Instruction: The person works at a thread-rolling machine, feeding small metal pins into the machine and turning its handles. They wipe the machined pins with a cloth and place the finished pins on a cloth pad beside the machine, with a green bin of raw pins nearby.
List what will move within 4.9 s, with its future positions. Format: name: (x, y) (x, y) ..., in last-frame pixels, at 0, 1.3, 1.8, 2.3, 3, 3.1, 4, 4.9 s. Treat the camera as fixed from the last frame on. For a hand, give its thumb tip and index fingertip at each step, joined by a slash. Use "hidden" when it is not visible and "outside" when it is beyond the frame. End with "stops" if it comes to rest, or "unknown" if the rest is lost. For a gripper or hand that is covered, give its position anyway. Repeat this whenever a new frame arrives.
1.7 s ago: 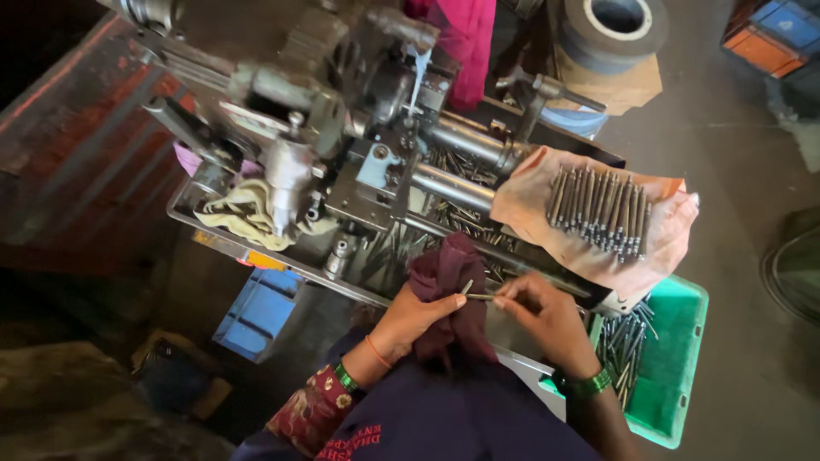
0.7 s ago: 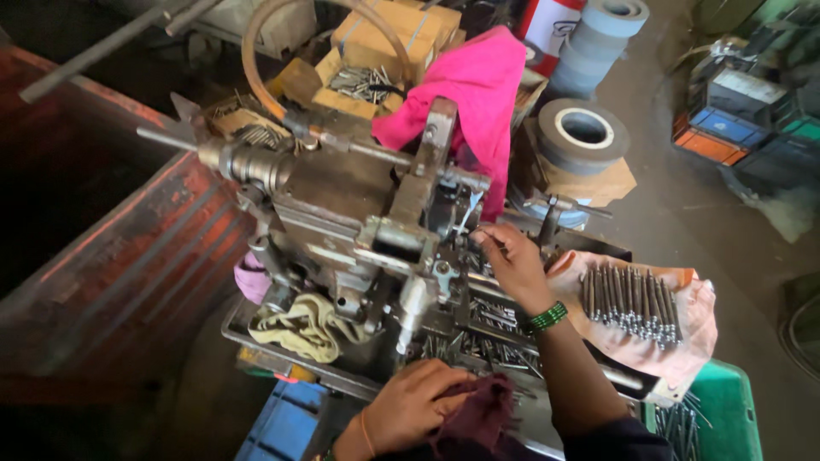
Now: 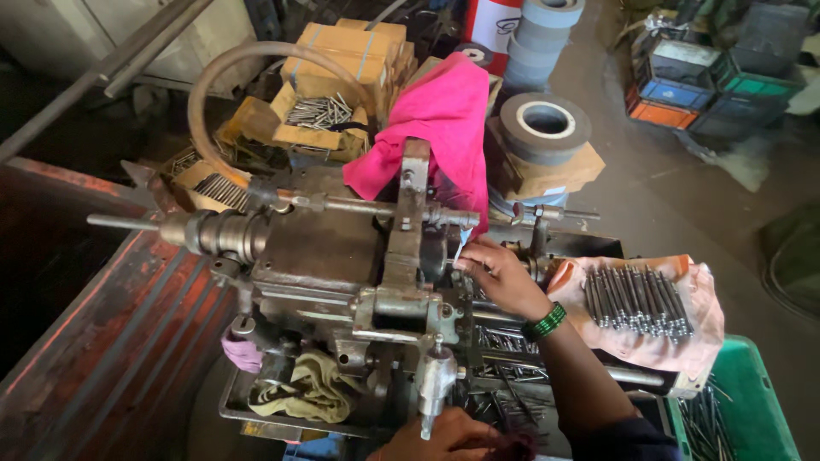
maroon wiping cloth: (515, 442) (492, 444) (487, 442) (482, 407) (548, 381) (552, 382) (555, 375) (560, 377)
small metal pin: hidden hidden hidden hidden (551, 368) (560, 371) (579, 369) (582, 380)
small metal pin: hidden hidden hidden hidden hidden (548, 371) (568, 372) (572, 383)
left hand: (483, 458)/(494, 442) (483, 450)/(492, 436) (474, 439)/(482, 424) (493, 411)/(485, 370) (523, 371)/(548, 362) (521, 374)/(554, 364) (522, 374)/(569, 368) (527, 374)/(578, 368)
right hand: (459, 265)/(455, 259) (480, 269)/(462, 259) (481, 282)/(459, 254) (546, 363)/(540, 329) (603, 421)/(595, 378) (609, 415)/(602, 375) (607, 420)/(599, 366) (613, 431)/(602, 385)

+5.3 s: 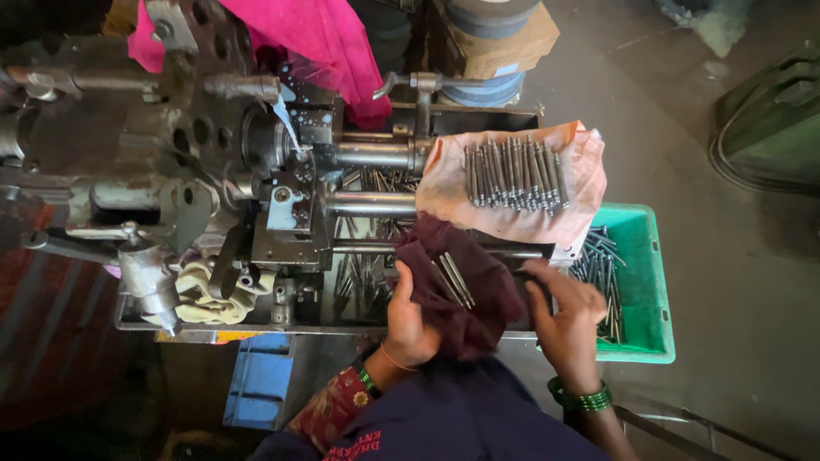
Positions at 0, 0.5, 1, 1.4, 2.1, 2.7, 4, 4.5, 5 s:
maroon wiping cloth: (459, 282) (449, 279) (436, 275) (434, 277) (416, 287) (401, 299) (418, 278) stops
small metal pin: (460, 278) (463, 276) (464, 279) (466, 285) (510, 234) (525, 167) hidden hidden hidden
small metal pin: (452, 282) (455, 279) (442, 292) hidden hidden hidden (422, 288) (440, 296) (455, 289)
left hand: (399, 263)/(443, 249) (400, 268)/(449, 259) (418, 275)/(444, 270) (445, 285)/(443, 273) (424, 287)/(412, 266) (399, 290)/(392, 270) (381, 286)/(418, 274) (424, 287)/(415, 270) (429, 292)/(428, 284)
right hand: (528, 287)/(532, 270) (472, 308)/(483, 287) (489, 292)/(484, 277) (489, 292)/(486, 279) (530, 221)/(529, 209) (530, 129)/(532, 122) (442, 314)/(448, 300) (457, 310)/(460, 302) (476, 288)/(478, 279)

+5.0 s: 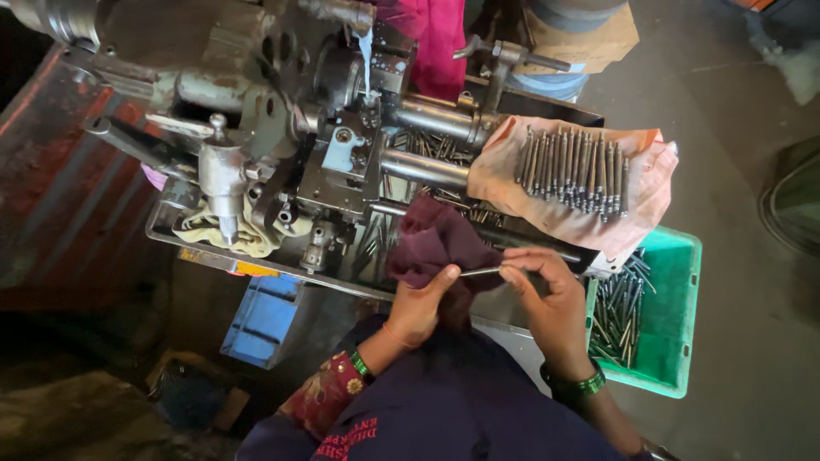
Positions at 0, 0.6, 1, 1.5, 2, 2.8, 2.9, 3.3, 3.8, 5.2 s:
maroon wiping cloth: (439, 250) (441, 262) (430, 258) (400, 238) (363, 287) hidden hidden hidden hidden (386, 281)
small metal pin: (480, 271) (481, 266) (461, 263) (433, 239) (390, 104) hidden hidden hidden hidden hidden
left hand: (451, 269)/(451, 261) (454, 281)/(455, 258) (439, 277)/(441, 255) (411, 253)/(406, 230) (344, 280)/(365, 269) (366, 278)/(372, 278) unknown
right hand: (506, 274)/(509, 266) (474, 277)/(486, 252) (492, 258)/(494, 243) (460, 230)/(447, 226) (412, 122)/(408, 109) (351, 90)/(360, 96) (349, 88)/(357, 96) (343, 85)/(353, 91) (347, 85)/(351, 86) (353, 85)/(365, 93)

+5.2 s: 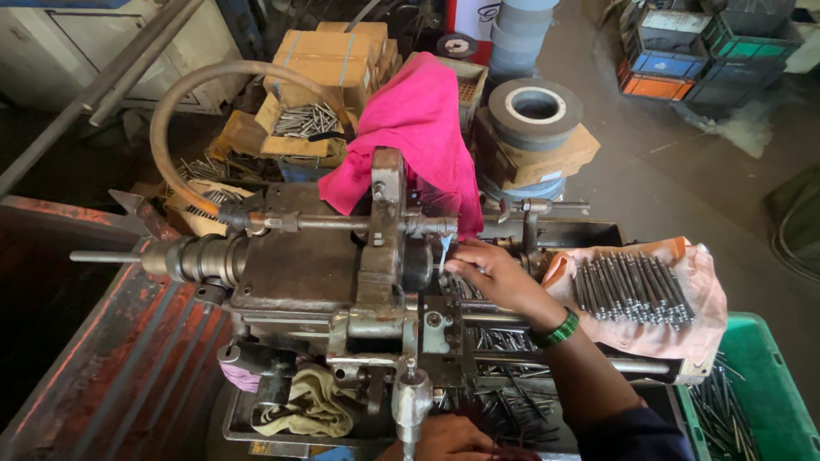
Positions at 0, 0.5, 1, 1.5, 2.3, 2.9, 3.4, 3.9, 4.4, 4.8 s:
maroon wiping cloth: (515, 455) (509, 458) (505, 452) (512, 450) (527, 393) (604, 403) (629, 402) (595, 405) (579, 397) (570, 385)
small metal pin: hidden (475, 262) (453, 267) hidden hidden hidden hidden hidden hidden hidden
small metal pin: hidden hidden hidden hidden hidden (610, 425) (642, 431) (640, 427) (628, 417) (646, 407)
left hand: (485, 460)/(491, 451) outside/(490, 452) (484, 460)/(491, 451) (481, 457)/(490, 445) (530, 395)/(522, 374) (567, 388)/(603, 381) (586, 394)/(630, 385) (553, 385)/(590, 379) (532, 378)/(560, 365) (523, 369)/(552, 358)
right hand: (450, 268)/(458, 270) (503, 259)/(493, 253) (477, 268)/(464, 260) (470, 273)/(443, 252) (618, 382)/(627, 349) (711, 440)/(706, 422) (663, 460)/(676, 442) (662, 447)/(670, 434) (674, 437)/(679, 418) (681, 413)/(686, 403)

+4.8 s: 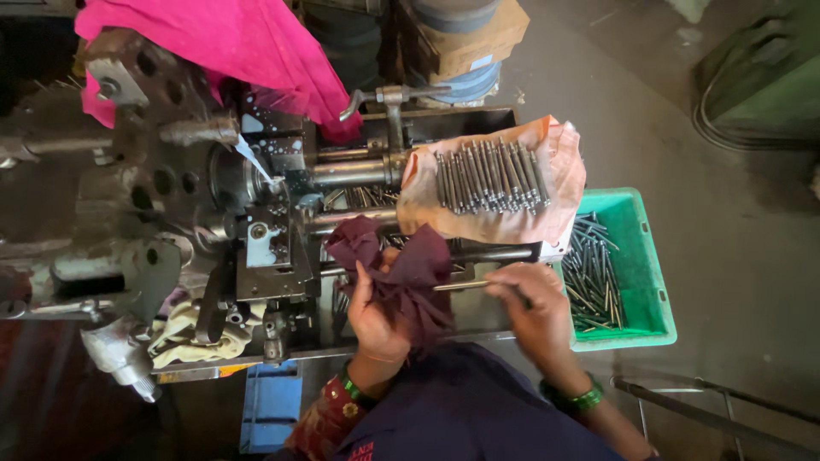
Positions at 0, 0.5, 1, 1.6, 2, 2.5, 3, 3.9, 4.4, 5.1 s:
maroon wiping cloth: (404, 275) (413, 283) (423, 290) (608, 344) outside (697, 371) (678, 344) (682, 370) (644, 322) (548, 332)
small metal pin: (461, 286) (512, 173) hidden hidden hidden hidden hidden hidden hidden hidden
left hand: (359, 267)/(386, 254) (378, 278)/(410, 263) (374, 285)/(417, 260) (578, 326)/(601, 341) (619, 381)/(630, 358) (554, 344)/(572, 341) (542, 336)/(557, 326) (605, 314)/(653, 337) (600, 303)/(622, 311) (525, 320)/(553, 317)
right hand: (490, 286)/(494, 277) (517, 139)/(510, 129) (507, 184)/(505, 162) (674, 371)/(671, 350) outside (742, 341)/(759, 345) (685, 361)/(684, 338) (759, 344)/(746, 336) (618, 406)/(622, 349) (570, 340)/(547, 337)

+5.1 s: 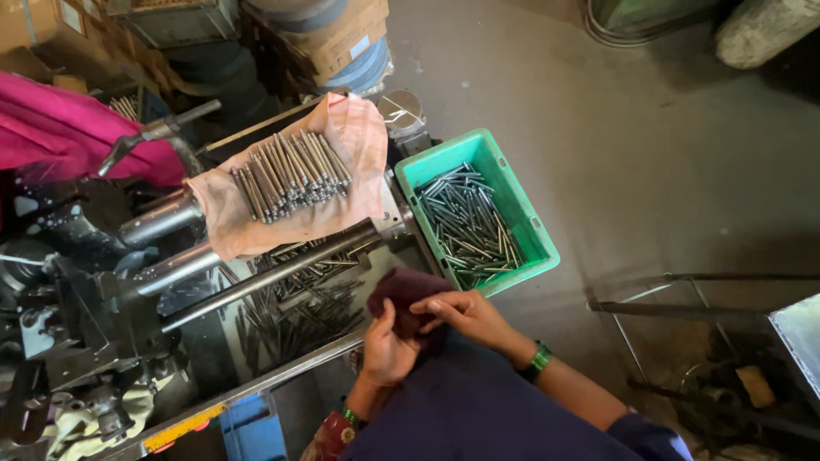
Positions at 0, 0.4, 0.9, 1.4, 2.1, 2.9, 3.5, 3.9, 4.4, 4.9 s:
maroon wiping cloth: (410, 301) (363, 326) (297, 388) (291, 363) (307, 362) (313, 366) (336, 321) (300, 330) (219, 344) (133, 370)
small metal pin: hidden hidden hidden hidden hidden hidden (342, 316) (295, 311) (210, 308) (109, 315)
left hand: (385, 298)/(414, 284) (322, 332)/(345, 308) (223, 419)/(255, 358) (239, 379)/(265, 330) (254, 377)/(276, 331) (259, 380)/(291, 330) (328, 342)/(326, 297) (302, 332)/(310, 314) (221, 345)/(227, 327) (142, 386)/(129, 361)
right hand: (430, 302)/(413, 306) (451, 238)/(447, 231) (448, 181)/(455, 183) (441, 176)/(442, 172) (456, 177)/(457, 177) (433, 198)/(429, 195) (332, 303)/(323, 302) (281, 306)/(280, 309) (213, 278)/(207, 287) (113, 286)/(96, 295)

